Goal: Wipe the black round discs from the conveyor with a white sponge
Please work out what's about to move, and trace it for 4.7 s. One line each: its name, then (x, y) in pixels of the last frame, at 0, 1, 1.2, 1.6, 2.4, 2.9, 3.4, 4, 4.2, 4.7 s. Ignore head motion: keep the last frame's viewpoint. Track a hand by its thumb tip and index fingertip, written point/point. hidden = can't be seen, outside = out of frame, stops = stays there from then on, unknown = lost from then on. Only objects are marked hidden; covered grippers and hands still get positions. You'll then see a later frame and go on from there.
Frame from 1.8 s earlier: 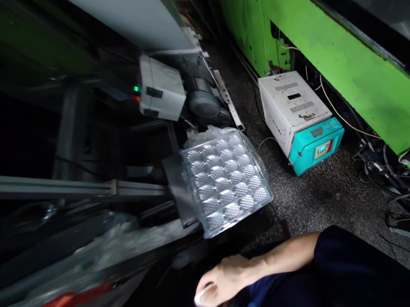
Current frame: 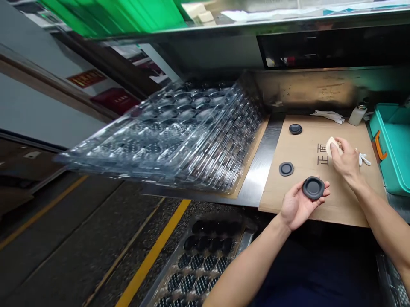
white sponge: (332, 147) (328, 144) (328, 144) (328, 144) (327, 144) (327, 147) (327, 147) (320, 150) (330, 146) (329, 148)
black round disc: (313, 188) (317, 149) (318, 150) (319, 149) (320, 149) (312, 148) (293, 146) (315, 147) stops
left hand: (307, 180)/(320, 178) (326, 157)/(307, 132) stops
right hand: (333, 146)/(334, 140) (329, 143)/(331, 140) (328, 143)/(330, 141) (328, 143)/(330, 141) (328, 143)/(329, 141) (329, 145)/(329, 143) (329, 145)/(328, 143) (324, 146)/(324, 144) (330, 144)/(330, 144) (331, 145)/(331, 145)

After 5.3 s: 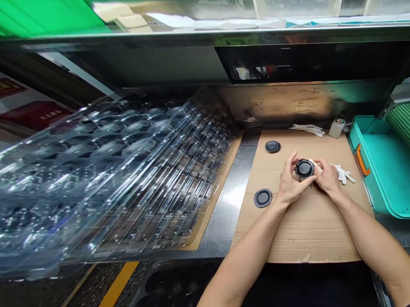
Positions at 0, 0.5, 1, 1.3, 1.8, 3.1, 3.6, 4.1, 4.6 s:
black round disc: (304, 169) (308, 170) (307, 170) (307, 171) (293, 165) (290, 175) (290, 175) (290, 175) (294, 171)
left hand: (317, 178)/(298, 152) (319, 180)/(297, 151) (319, 180)/(296, 150) (316, 176)/(295, 152) (296, 161)/(296, 164) unknown

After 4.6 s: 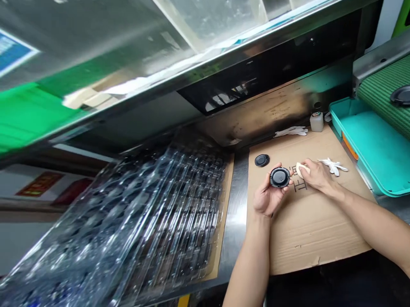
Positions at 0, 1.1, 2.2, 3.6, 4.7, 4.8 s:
white sponge: (302, 169) (301, 168) (301, 169) (305, 176) stops
black round disc: (279, 177) (259, 191) (268, 210) (278, 183) stops
black round disc: (262, 159) (262, 159) (262, 159) (285, 175) (288, 169) (288, 174)
left hand: (273, 171)/(283, 164) (258, 196)/(253, 178) (273, 202)/(266, 180) (273, 170)/(286, 167) stops
right hand: (301, 167)/(301, 164) (300, 166)/(301, 163) (301, 166)/(301, 163) (283, 188)/(281, 165) (284, 183)/(288, 160) (281, 190)/(286, 163)

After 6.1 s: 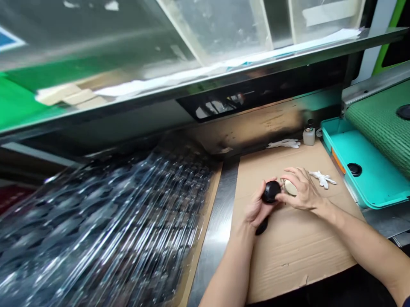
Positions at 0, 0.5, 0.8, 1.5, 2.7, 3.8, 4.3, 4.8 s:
black round disc: (271, 192) (265, 185) (262, 181) (256, 174) stops
black round disc: (404, 112) (404, 112) (404, 112) (290, 184) (287, 189) (279, 184) (279, 183) (280, 187)
small thin white tool: hidden hidden hidden hidden (295, 181) (298, 170) stops
left hand: (264, 178)/(274, 178) (280, 166)/(272, 155) (395, 123)/(387, 109) (282, 173)/(296, 176) (279, 175)/(292, 185) (270, 179)/(284, 176) (270, 174)/(281, 173) (298, 187)/(268, 166)
right hand: (279, 196)/(281, 178) (313, 172)/(308, 171) (315, 172)/(310, 171) (310, 166)/(309, 169) (289, 180)/(289, 181) (297, 170)/(298, 171) stops

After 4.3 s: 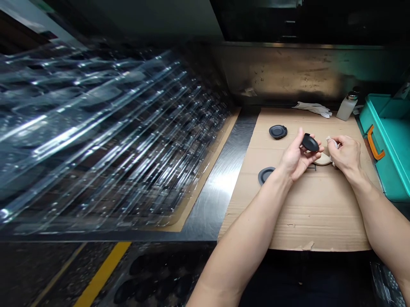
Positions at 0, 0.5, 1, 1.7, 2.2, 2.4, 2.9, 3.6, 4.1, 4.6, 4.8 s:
white sponge: (323, 159) (323, 159) (313, 153) (308, 143) (308, 148) (311, 149) (331, 137) (322, 152) (331, 155) stops
black round disc: (310, 143) (315, 145) (299, 139) (311, 140) (308, 145) (307, 147) (301, 143) (273, 179) (271, 178) (268, 176) (267, 175)
black round disc: (395, 163) (395, 163) (395, 163) (395, 163) (395, 163) (395, 163) (395, 163) (395, 163) (397, 165) (384, 136) (327, 146)
left hand: (306, 129)/(315, 134) (336, 151)/(307, 117) (299, 127)/(296, 121) (304, 140)/(316, 136) (305, 141)/(314, 139) (304, 141)/(314, 140) (298, 125)/(302, 132) (279, 166)/(273, 168) (399, 170)/(404, 161) (399, 130)/(399, 131) (323, 136)/(342, 141)
right hand: (331, 140)/(328, 142) (331, 141)/(328, 142) (318, 150)/(320, 140) (305, 151)/(304, 144) (310, 151)/(307, 144) (313, 153)/(310, 146) (327, 144)/(326, 142) (322, 150)/(321, 150) unknown

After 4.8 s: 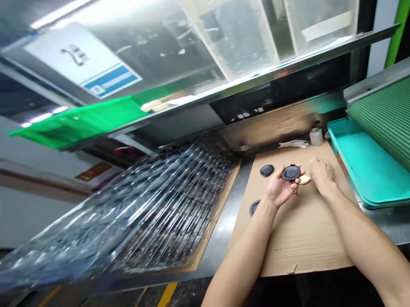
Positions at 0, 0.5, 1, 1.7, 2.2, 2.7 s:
small thin white tool: hidden (310, 163) (314, 119) hidden hidden (278, 149)
left hand: (285, 166)/(300, 165) (278, 168)/(293, 169) (280, 168)/(293, 168) (278, 167)/(291, 168) (280, 166)/(293, 169) (273, 167)/(286, 170)
right hand: (314, 163)/(313, 164) (307, 163)/(308, 164) (313, 119)/(315, 119) (314, 122)/(316, 123) unknown

